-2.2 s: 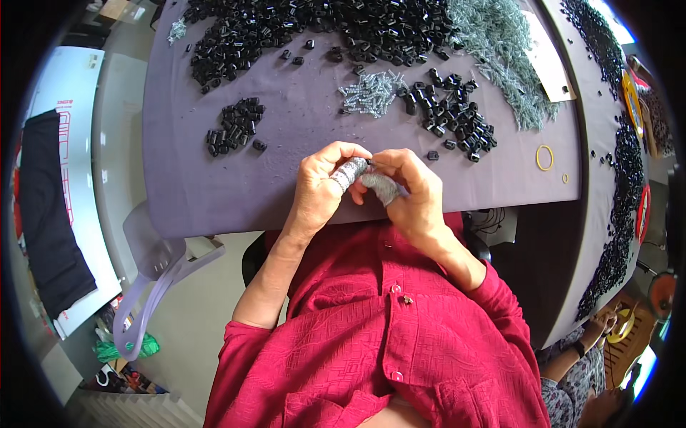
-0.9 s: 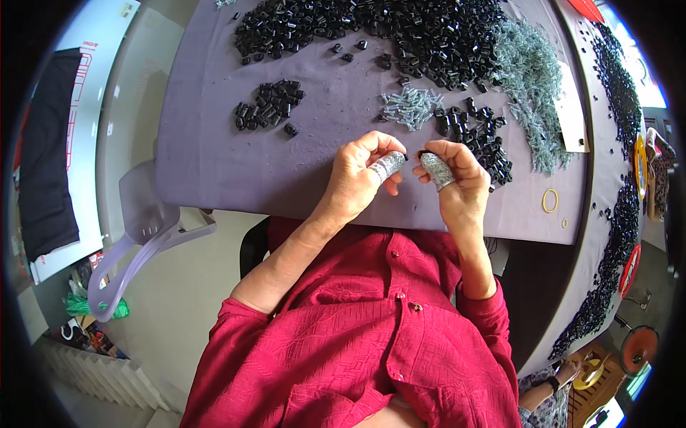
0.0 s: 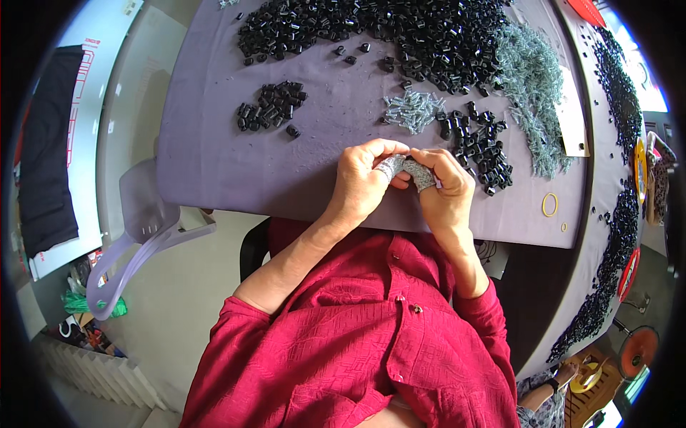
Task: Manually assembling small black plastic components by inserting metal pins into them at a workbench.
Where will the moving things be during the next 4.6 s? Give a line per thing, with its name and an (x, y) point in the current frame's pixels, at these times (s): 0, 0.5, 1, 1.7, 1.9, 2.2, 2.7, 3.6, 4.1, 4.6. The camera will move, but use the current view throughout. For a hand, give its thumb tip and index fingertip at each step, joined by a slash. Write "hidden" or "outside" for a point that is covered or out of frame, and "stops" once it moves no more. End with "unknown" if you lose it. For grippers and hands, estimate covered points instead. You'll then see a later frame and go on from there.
small black plastic piece: (408, 157) hidden hidden hidden hidden hidden (317, 117) stops
left hand: (399, 159)/(408, 150) (400, 166)/(406, 160) (406, 166)/(407, 170) (406, 161)/(406, 165) (404, 165)/(410, 157) (390, 160)/(386, 156) (316, 120)/(301, 126) (327, 60)/(326, 55) (342, 47)/(338, 38) (344, 39)/(338, 44)
right hand: (424, 176)/(415, 153) (421, 187)/(414, 160) (427, 186)/(417, 162) (425, 180)/(415, 163) (428, 181)/(418, 157) (432, 158)/(420, 139) (423, 134)/(412, 125) (424, 158)/(413, 129) (417, 179)/(402, 150) (413, 178)/(402, 150)

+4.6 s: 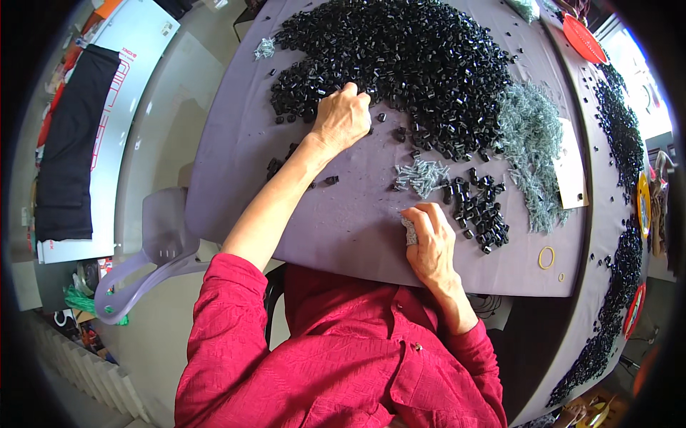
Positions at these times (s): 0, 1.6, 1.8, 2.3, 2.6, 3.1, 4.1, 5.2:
small black plastic piece: hidden (412, 200) (409, 201) (409, 205) (399, 196) (384, 182) (387, 180) hidden
small metal pin: hidden (416, 199) (413, 203) (412, 208) (404, 198) (390, 183) (391, 184) hidden
left hand: (364, 105)/(358, 109) (400, 197)/(410, 192) (401, 200)/(408, 193) (399, 203)/(408, 200) (393, 199)/(402, 196) (372, 179)/(380, 174) (372, 183)/(383, 176) (393, 210)/(402, 202)
right hand: (418, 237)/(409, 213) (421, 213)/(421, 201) (417, 218)/(420, 204) (417, 219)/(420, 209) (412, 213)/(414, 202) (427, 155)/(424, 152) (413, 192)/(399, 172) (410, 219)/(403, 201)

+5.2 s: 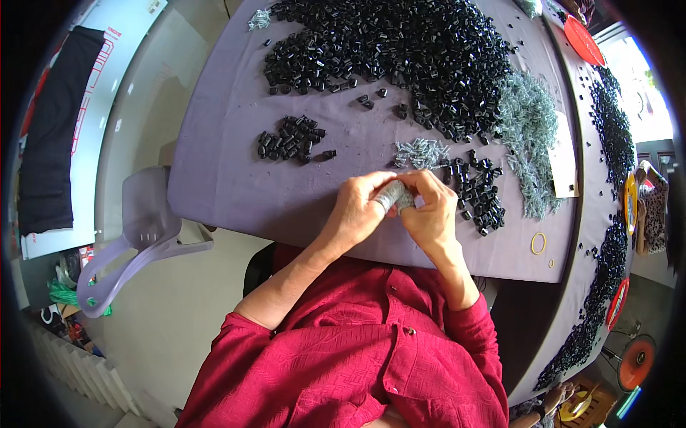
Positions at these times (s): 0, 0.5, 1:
left hand: (391, 188)/(400, 180) (398, 195)/(401, 197) (396, 195)/(397, 199)
right hand: (408, 198)/(403, 179) (418, 213)/(410, 193) (414, 208)/(408, 198)

